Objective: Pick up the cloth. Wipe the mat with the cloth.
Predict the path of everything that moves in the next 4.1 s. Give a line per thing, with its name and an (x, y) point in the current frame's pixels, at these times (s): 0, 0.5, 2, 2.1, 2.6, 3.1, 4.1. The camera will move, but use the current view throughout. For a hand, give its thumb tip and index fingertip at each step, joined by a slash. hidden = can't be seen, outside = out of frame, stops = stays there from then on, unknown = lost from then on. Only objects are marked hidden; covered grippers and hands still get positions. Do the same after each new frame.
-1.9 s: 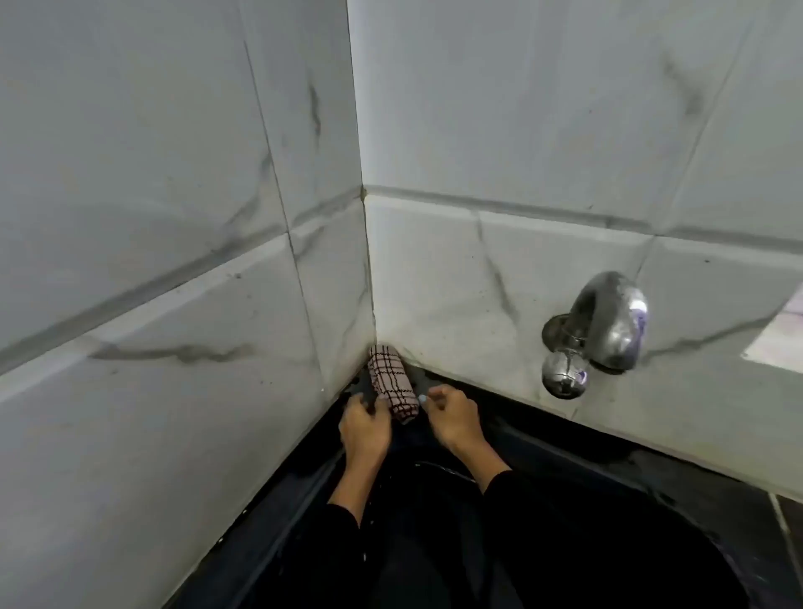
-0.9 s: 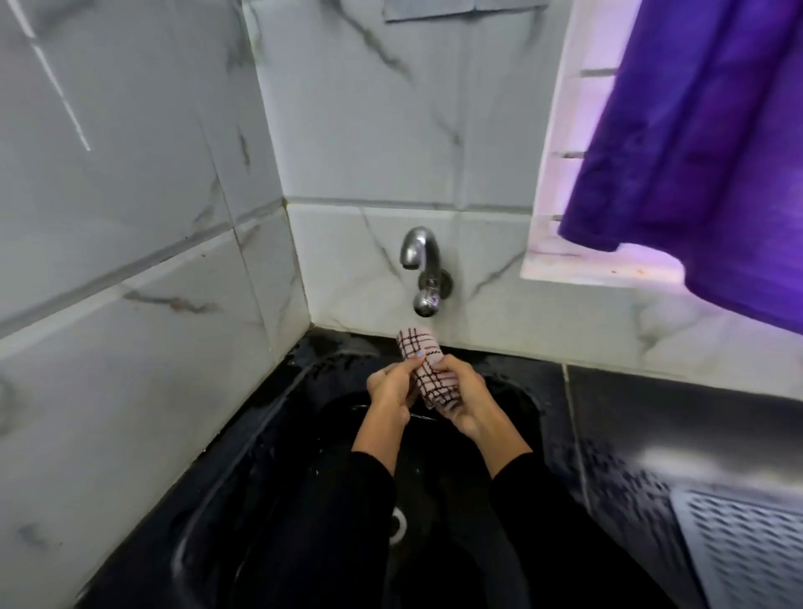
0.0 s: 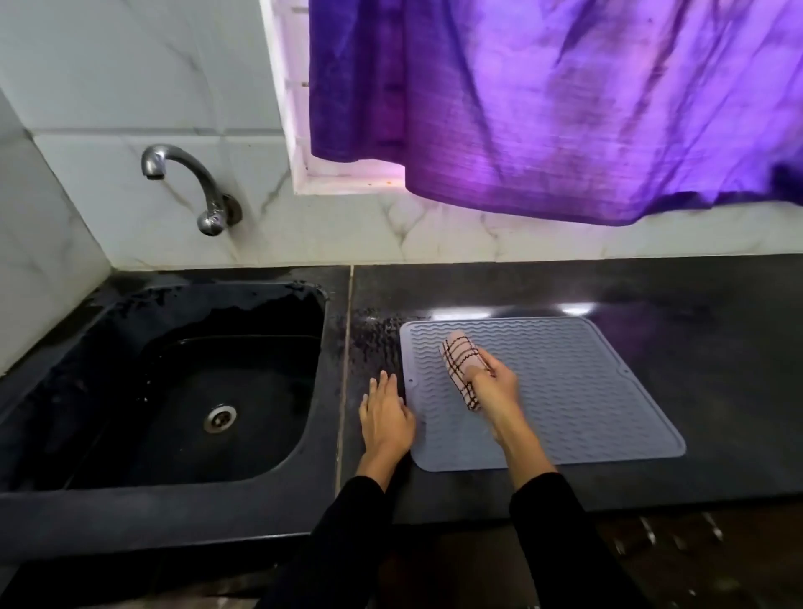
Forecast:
pink checkered cloth: (463, 367) (436, 396) (493, 402) (493, 402) (526, 371) (509, 400) (553, 394)
left hand: (396, 397)/(388, 370) (409, 409)/(403, 379) stops
right hand: (467, 374)/(465, 350) (423, 445)/(433, 410) (481, 440)/(493, 402) (484, 433)/(495, 399) (527, 383)/(530, 366) (510, 428)/(509, 392) (558, 391)/(552, 379)

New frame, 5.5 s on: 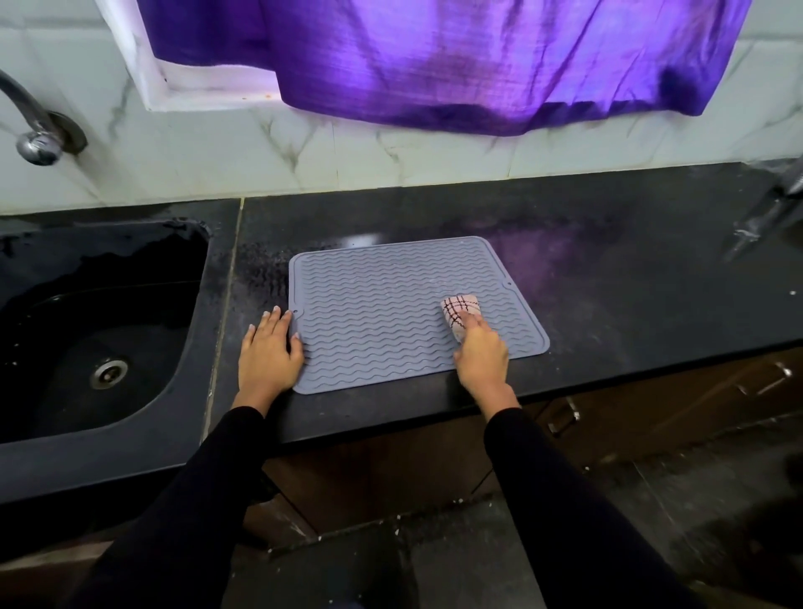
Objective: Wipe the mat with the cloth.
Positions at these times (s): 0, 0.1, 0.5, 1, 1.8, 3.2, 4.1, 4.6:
pink checkered cloth: (460, 314) (469, 317) (469, 314) (491, 307) (506, 304) (510, 299) (487, 268) (471, 255)
left hand: (294, 335)/(286, 311) (294, 334)/(286, 311) (295, 334)/(285, 312) (295, 335)/(286, 315) (295, 336)/(287, 314) (296, 307)/(279, 293) (303, 290)/(288, 273) (301, 288)/(289, 270)
right hand: (460, 344)/(465, 309) (462, 309)/(463, 316) (466, 346)/(473, 312) (477, 277)/(478, 308) (499, 285)/(504, 297) (509, 284)/(520, 288) (466, 243)/(470, 262) (469, 280)/(474, 250)

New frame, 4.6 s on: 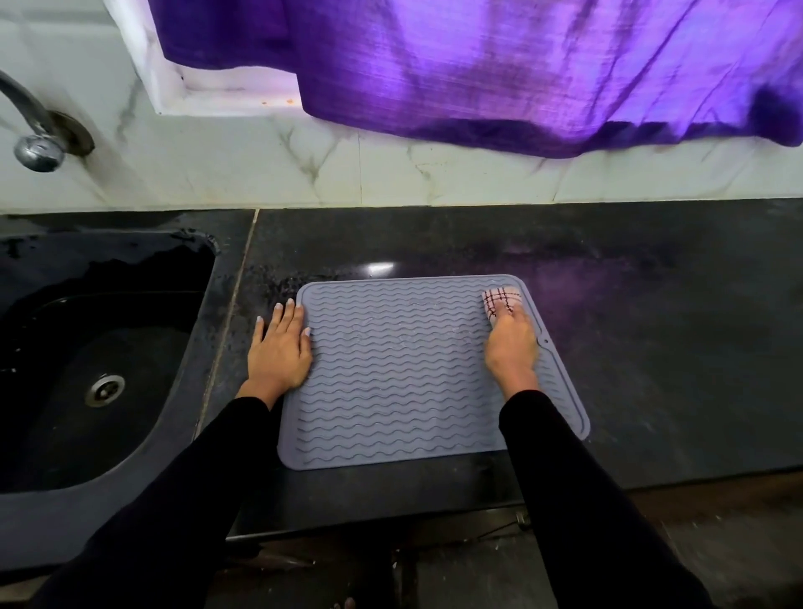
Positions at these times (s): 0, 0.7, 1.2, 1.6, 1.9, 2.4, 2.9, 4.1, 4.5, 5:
pink checkered cloth: (503, 304) (475, 295) (467, 282) (423, 290) (437, 288) (392, 300) (360, 317) (337, 338) (393, 335) (413, 342)
left hand: (305, 330)/(295, 304) (299, 332)/(295, 305) (300, 332)/(296, 304) (301, 331)/(295, 303) (300, 332)/(295, 303) (301, 332)/(296, 303) (297, 339)/(294, 310) (298, 344)/(295, 316) (296, 348)/(293, 321) (297, 350)/(294, 323)
right hand: (499, 333)/(507, 297) (474, 333)/(475, 289) (463, 266)/(462, 260) (427, 320)/(425, 280) (420, 261)/(421, 270) (392, 322)/(395, 297) (356, 348)/(362, 317) (342, 363)/(339, 339) (396, 354)/(398, 326) (404, 336)/(405, 322)

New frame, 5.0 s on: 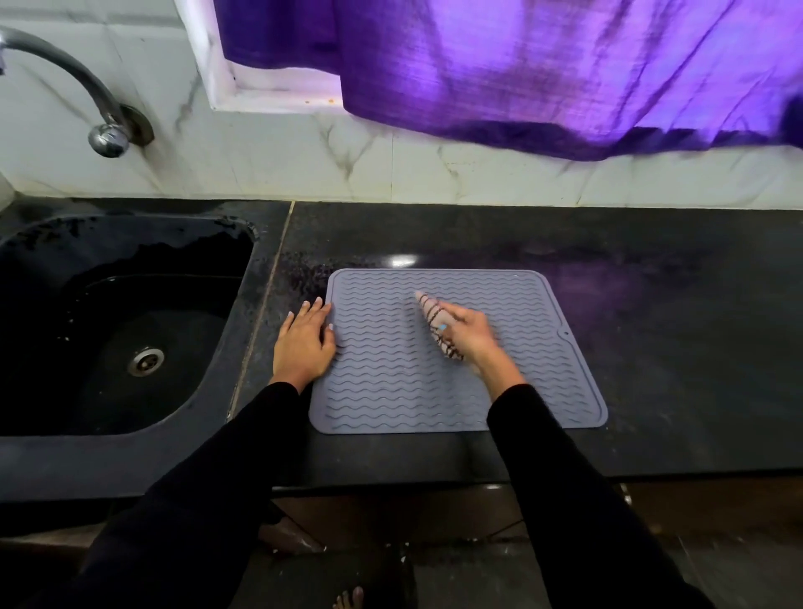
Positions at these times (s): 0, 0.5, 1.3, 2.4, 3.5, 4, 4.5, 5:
pink checkered cloth: (438, 324) (477, 315) (490, 316) (513, 317) (422, 278) (429, 297) (384, 313) (388, 316)
right hand: (430, 317)/(431, 305) (475, 345)/(477, 306) (490, 348)/(494, 307) (507, 323)/(512, 310) (420, 294)/(416, 278) (418, 287)/(412, 278) (386, 330)/(383, 304) (400, 327)/(389, 308)

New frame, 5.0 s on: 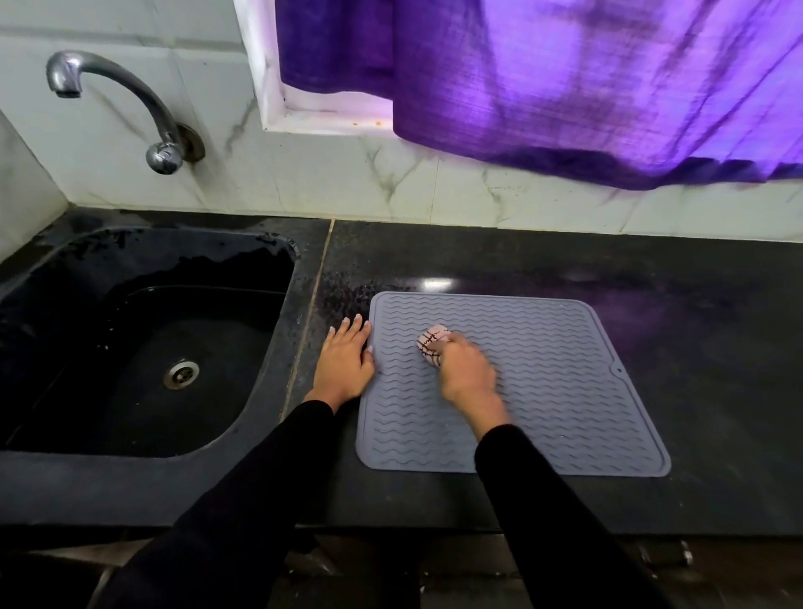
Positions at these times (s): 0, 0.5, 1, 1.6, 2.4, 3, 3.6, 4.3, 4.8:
pink checkered cloth: (434, 344) (474, 334) (465, 340) (461, 329) (477, 321) (483, 310) (508, 305) (487, 326) (436, 363)
left hand: (370, 346)/(366, 320) (369, 346)/(366, 320) (369, 340)/(367, 321) (373, 330)/(363, 309) (373, 330)/(364, 311) (375, 329)/(366, 313) (376, 331)/(365, 313) (371, 331)/(363, 311) (363, 361)/(360, 338)
right hand: (447, 357)/(435, 336) (455, 314)/(448, 318) (453, 351)/(455, 329) (452, 336)/(453, 314) (464, 332)/(463, 307) (488, 334)/(483, 299) (509, 303)/(513, 285) (484, 327)/(481, 308) (440, 405)/(438, 350)

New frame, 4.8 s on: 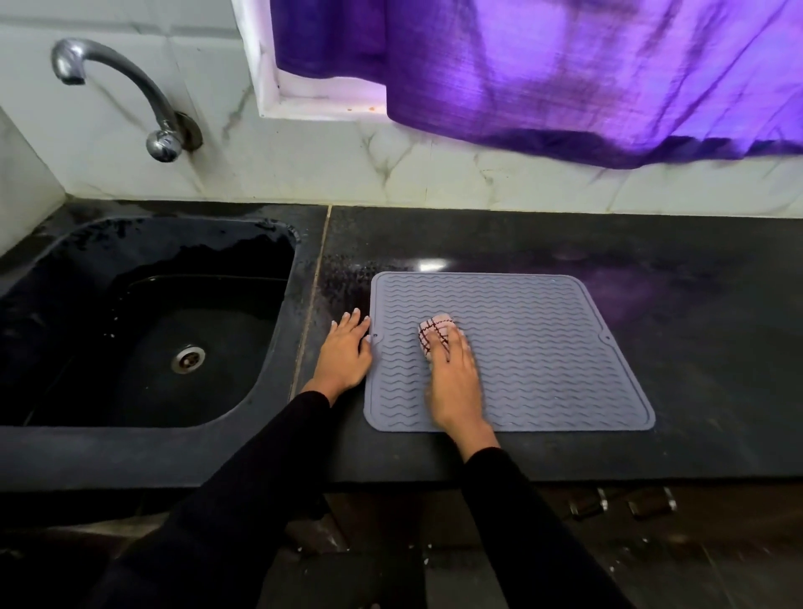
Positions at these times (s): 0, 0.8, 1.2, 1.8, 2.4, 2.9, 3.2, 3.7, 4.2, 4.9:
pink checkered cloth: (437, 334) (399, 351) (402, 360) (382, 375) (506, 358) (503, 363) (534, 352) (529, 351) (583, 353) (628, 344)
left hand: (367, 335)/(363, 315) (366, 347)/(364, 323) (359, 354)/(363, 330) (358, 345)/(358, 336) (382, 345)/(364, 319) (380, 349)/(365, 322) stops
right hand: (441, 374)/(438, 322) (397, 388)/(399, 335) (399, 358)/(394, 331) (384, 407)/(377, 357) (498, 391)/(507, 341) (501, 366)/(497, 339) (536, 375)/(544, 333) (527, 375)/(525, 333) (570, 379)/(585, 341) (628, 359)/(635, 335)

